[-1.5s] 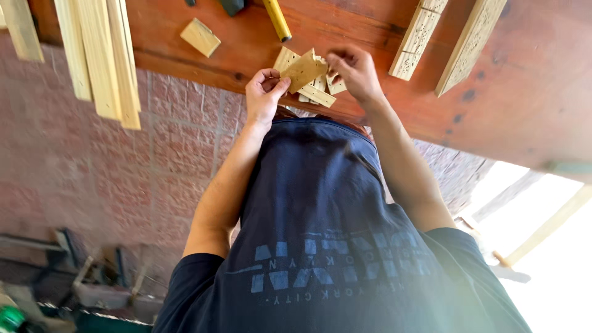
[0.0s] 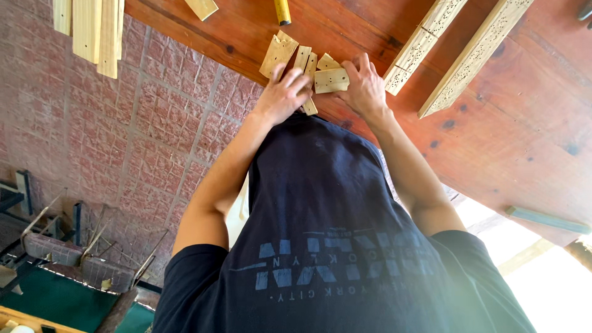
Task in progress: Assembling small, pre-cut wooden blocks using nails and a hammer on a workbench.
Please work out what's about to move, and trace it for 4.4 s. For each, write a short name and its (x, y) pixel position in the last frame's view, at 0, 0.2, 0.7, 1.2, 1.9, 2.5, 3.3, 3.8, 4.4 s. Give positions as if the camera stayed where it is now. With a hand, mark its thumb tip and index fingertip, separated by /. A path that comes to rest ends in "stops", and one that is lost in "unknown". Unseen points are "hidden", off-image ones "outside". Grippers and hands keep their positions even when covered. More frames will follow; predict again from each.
yellow-handled ball-peen hammer: (282, 11) (282, 11) (282, 11) (282, 11) outside (435, 84) outside outside outside
small wooden block with nail holes: (331, 80) (331, 87) (330, 89) (313, 80) (314, 86) stops
left hand: (297, 96)/(307, 90) (310, 98)/(314, 95) (293, 72)/(311, 80) (296, 78)/(284, 51) outside (413, 117)/(413, 91) (567, 80)/(578, 64) outside outside
right hand: (324, 97)/(345, 63) (338, 99)/(344, 75) (338, 94)/(332, 70) (319, 89)/(324, 69) (321, 78)/(331, 62) (395, 103)/(388, 110) (551, 101)/(546, 108) outside outside

